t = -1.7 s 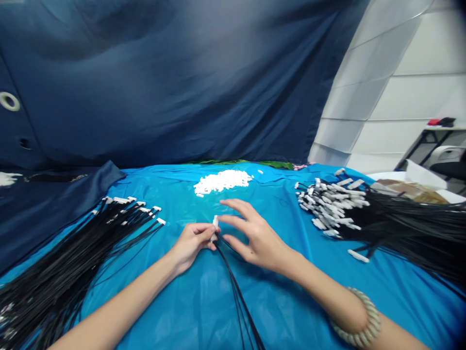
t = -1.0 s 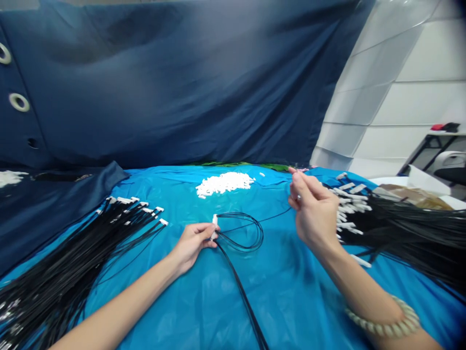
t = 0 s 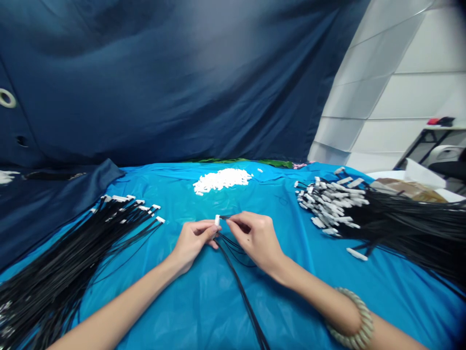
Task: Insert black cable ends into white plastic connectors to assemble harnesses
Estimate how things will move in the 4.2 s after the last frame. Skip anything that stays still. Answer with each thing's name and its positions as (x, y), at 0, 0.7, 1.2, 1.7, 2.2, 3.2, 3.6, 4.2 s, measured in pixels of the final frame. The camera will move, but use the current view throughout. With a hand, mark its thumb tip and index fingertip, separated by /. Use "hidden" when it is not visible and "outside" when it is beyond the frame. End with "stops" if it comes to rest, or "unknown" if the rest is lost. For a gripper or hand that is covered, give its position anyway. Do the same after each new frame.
black wire harness with white connectors: (227, 243) (228, 247) (230, 247) (216, 241) (218, 233) (229, 239) (227, 243) (226, 243)
left hand: (221, 228)/(224, 227) (223, 235)/(229, 236) (224, 235)/(228, 237) (211, 220)/(213, 221) (212, 222)/(216, 222) (216, 226)/(220, 229) stops
right hand: (231, 222)/(226, 228) (230, 228)/(229, 234) (230, 228)/(228, 233) (226, 245)/(218, 245) (223, 248)/(218, 253) (269, 185)/(263, 177) (231, 222)/(230, 225) (229, 227)/(230, 230)

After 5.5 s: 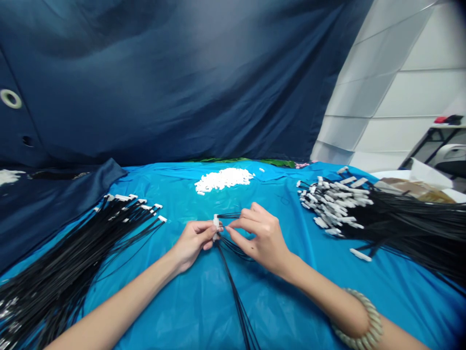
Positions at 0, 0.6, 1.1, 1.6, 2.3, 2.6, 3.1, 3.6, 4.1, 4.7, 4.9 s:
black wire harness with white connectors: (228, 243) (227, 242) (224, 239) (219, 241) (225, 239) (226, 239) (226, 241) (217, 240) (219, 231) (227, 237) (230, 237)
left hand: (219, 227)/(226, 228) (220, 228)/(226, 231) (217, 223)/(221, 228) (217, 224)/(220, 227) (217, 224)/(222, 227) (217, 224)/(222, 226) (219, 225)/(223, 227) (214, 221)/(218, 223) (214, 222)/(217, 222) (217, 226)/(219, 225) (218, 225)/(220, 226)
right hand: (230, 228)/(231, 232) (228, 230)/(228, 234) (225, 250)/(217, 246) (227, 243)/(220, 244) (234, 226)/(230, 229) (234, 225)/(232, 230) (233, 227)/(230, 231) (228, 240)/(219, 237) (226, 248)/(223, 254) (251, 204)/(245, 204) (254, 202)/(247, 198)

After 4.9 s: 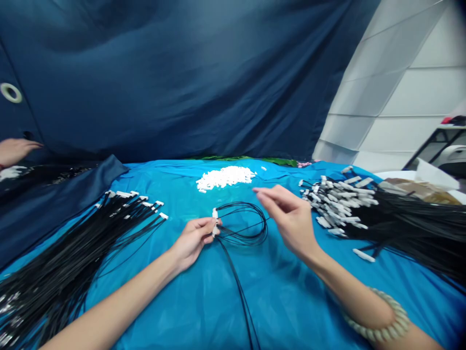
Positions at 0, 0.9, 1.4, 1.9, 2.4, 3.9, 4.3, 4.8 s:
black wire harness with white connectors: (233, 235) (230, 235) (230, 235) (229, 239) (229, 239) (223, 231) stops
right hand: (259, 200)/(252, 195) (242, 218)/(239, 222) (242, 218)/(240, 223) (233, 225)/(231, 230) (232, 224)/(229, 229) (229, 251)/(223, 254) (227, 254)/(224, 255) (227, 252)/(227, 254)

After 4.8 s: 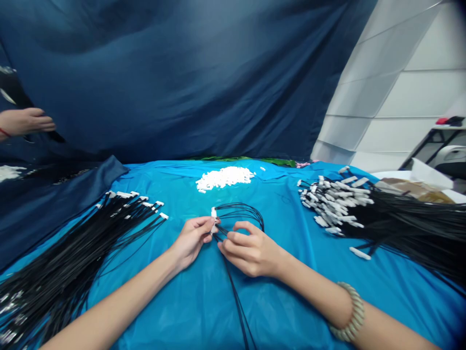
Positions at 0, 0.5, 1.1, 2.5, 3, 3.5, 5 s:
black wire harness with white connectors: (222, 231) (232, 236) (229, 236) (229, 239) (221, 229) (231, 233) (230, 233)
right hand: (226, 251)/(226, 253) (257, 198)/(250, 196) (237, 222)/(233, 226) (235, 224)/(229, 227) (227, 247)/(225, 252) (262, 197)/(253, 191) (239, 222)/(237, 229)

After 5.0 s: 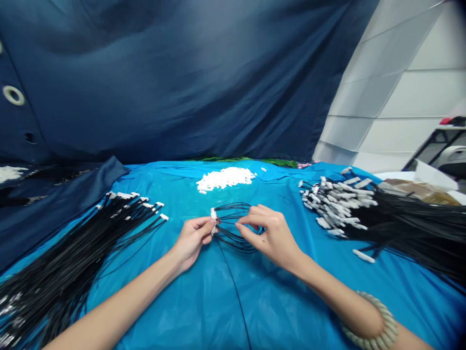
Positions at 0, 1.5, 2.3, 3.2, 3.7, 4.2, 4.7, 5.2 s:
right hand: (240, 223)/(238, 231) (258, 205)/(247, 198) (237, 225)/(235, 233) (237, 225)/(232, 233) (233, 227)/(229, 233) (235, 227)/(231, 235) stops

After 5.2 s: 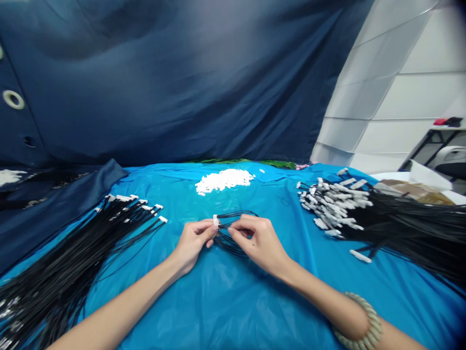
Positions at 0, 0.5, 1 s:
black wire harness with white connectors: (228, 239) (227, 238) (236, 229)
right hand: (232, 230)/(230, 238) (231, 230)/(228, 232) (247, 211)/(243, 209)

